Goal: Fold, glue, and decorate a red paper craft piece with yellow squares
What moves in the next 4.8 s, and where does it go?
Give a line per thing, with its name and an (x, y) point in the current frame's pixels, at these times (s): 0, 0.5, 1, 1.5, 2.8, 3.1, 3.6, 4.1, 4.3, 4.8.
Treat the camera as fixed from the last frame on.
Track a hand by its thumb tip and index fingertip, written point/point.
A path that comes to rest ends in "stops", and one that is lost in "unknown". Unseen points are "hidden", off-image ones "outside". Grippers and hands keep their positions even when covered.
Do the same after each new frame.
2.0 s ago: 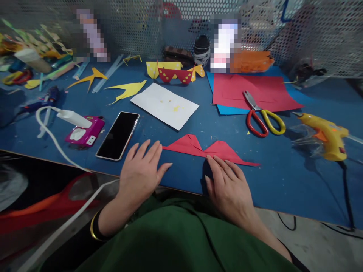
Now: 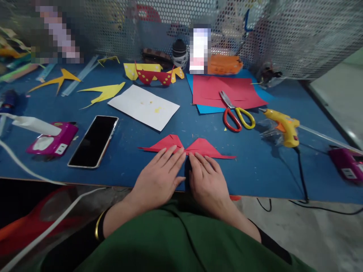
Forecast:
left hand: (183, 175)/(184, 154) (179, 174)/(173, 150) (193, 187)/(189, 157) (195, 190)/(190, 156) unknown
right hand: (194, 171)/(189, 156) (195, 171)/(190, 155) (196, 171)/(191, 156) (221, 172)/(223, 154) (201, 171)/(199, 156) (228, 172)/(229, 157) (203, 174)/(203, 156) (224, 175)/(225, 158) (240, 175)/(241, 157) (247, 171)/(245, 161)

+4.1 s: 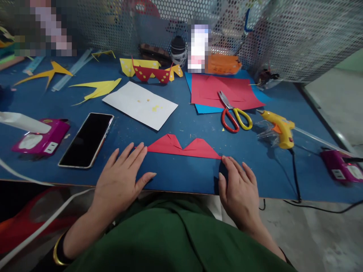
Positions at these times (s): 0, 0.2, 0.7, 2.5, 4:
folded red paper piece: (183, 151) (185, 152) (186, 145) (179, 146) (173, 149)
yellow hot glue gun: (281, 126) (281, 126) (281, 126) hidden (240, 176)
left hand: (156, 174)/(150, 147) (160, 169)/(154, 142) (205, 158)/(206, 157) (202, 157)/(201, 161) (197, 161)/(197, 159)
right hand: (221, 175)/(222, 158) (236, 176)/(238, 158) (243, 171)/(241, 162) unknown

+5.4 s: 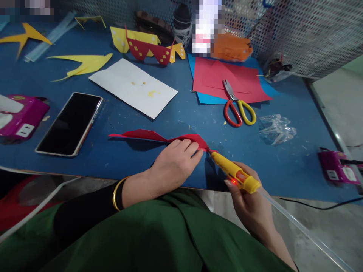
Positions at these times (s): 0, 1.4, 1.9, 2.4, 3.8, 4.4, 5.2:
yellow hot glue gun: (237, 173) (236, 175) (306, 151) (298, 118) (287, 123) stops
left hand: (199, 160)/(201, 150) (198, 160)/(202, 150) (196, 159)/(200, 151) (194, 153)/(198, 150) (199, 153)/(202, 149) (198, 155)/(203, 148) (194, 163)/(197, 151)
right hand: (227, 179)/(231, 164) (227, 181)/(230, 168) (278, 157)/(280, 162) (286, 122)/(289, 130) (216, 159)/(208, 148) (218, 161)/(209, 148) (217, 162)/(206, 148)

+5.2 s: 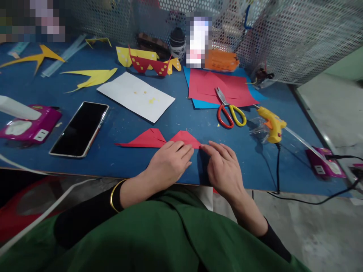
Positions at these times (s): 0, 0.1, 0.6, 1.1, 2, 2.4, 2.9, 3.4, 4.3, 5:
folded red paper piece: (167, 142) (168, 142) (167, 144) (165, 146) (167, 146) (178, 132) (187, 121) (187, 122) (188, 131) (188, 129)
left hand: (192, 161)/(194, 150) (191, 162)/(193, 151) (174, 167)/(176, 153) (141, 161)/(138, 148) (151, 155)/(156, 146) (179, 142)/(184, 135) (186, 114)/(190, 116) (191, 115)/(193, 118) (197, 122)/(193, 132) (196, 118)/(192, 128)
right hand: (213, 160)/(202, 147) (214, 160)/(204, 146) (210, 160)/(200, 146) (174, 167)/(167, 148) (197, 149)/(194, 150) (199, 142)/(195, 145) (248, 93)/(238, 95) (230, 96)/(220, 106) (217, 105)/(214, 113) (232, 98)/(222, 115)

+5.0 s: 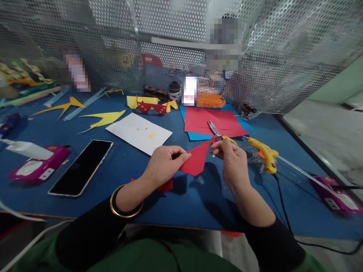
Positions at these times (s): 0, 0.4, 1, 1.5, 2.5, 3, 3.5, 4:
folded red paper piece: (184, 165) (185, 167) (184, 165) (182, 163) (189, 158) (214, 132) (187, 148) (197, 167)
left hand: (190, 154)/(188, 164) (191, 157)/(190, 166) (190, 155)/(188, 164) (188, 153)/(185, 162) (189, 155)/(189, 158) (181, 138)/(183, 143) (186, 150)/(187, 151) (196, 167)/(196, 171)
right hand: (220, 137)/(215, 150) (209, 144)/(209, 149) (209, 146)/(207, 150) (213, 143)/(210, 144) (222, 139)/(215, 142) (240, 144)/(238, 144) (208, 176)/(200, 157) (210, 145)/(214, 148)

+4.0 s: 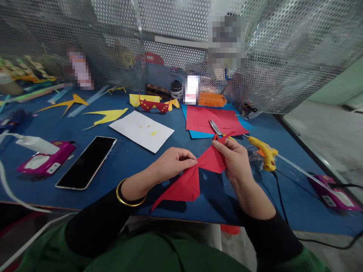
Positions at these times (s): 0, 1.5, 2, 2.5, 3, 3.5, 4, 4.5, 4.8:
folded red paper piece: (199, 163) (191, 151) (183, 144) (184, 147) (189, 150) (187, 155) (185, 155) (187, 158) (187, 158)
left hand: (198, 163)/(198, 166) (193, 150)/(191, 154) (186, 142)/(187, 148) (186, 147)/(192, 149) (189, 145)/(195, 148) (174, 172)/(181, 169) (177, 175)/(182, 176) (186, 184)/(185, 185) (185, 184)/(184, 185)
right hand: (212, 142)/(215, 145) (201, 149)/(204, 147) (201, 149)/(204, 145) (204, 145)/(205, 141) (191, 159)/(192, 154) (202, 177)/(200, 170) (192, 179)/(192, 180) (197, 184)/(193, 184) (195, 184)/(192, 184)

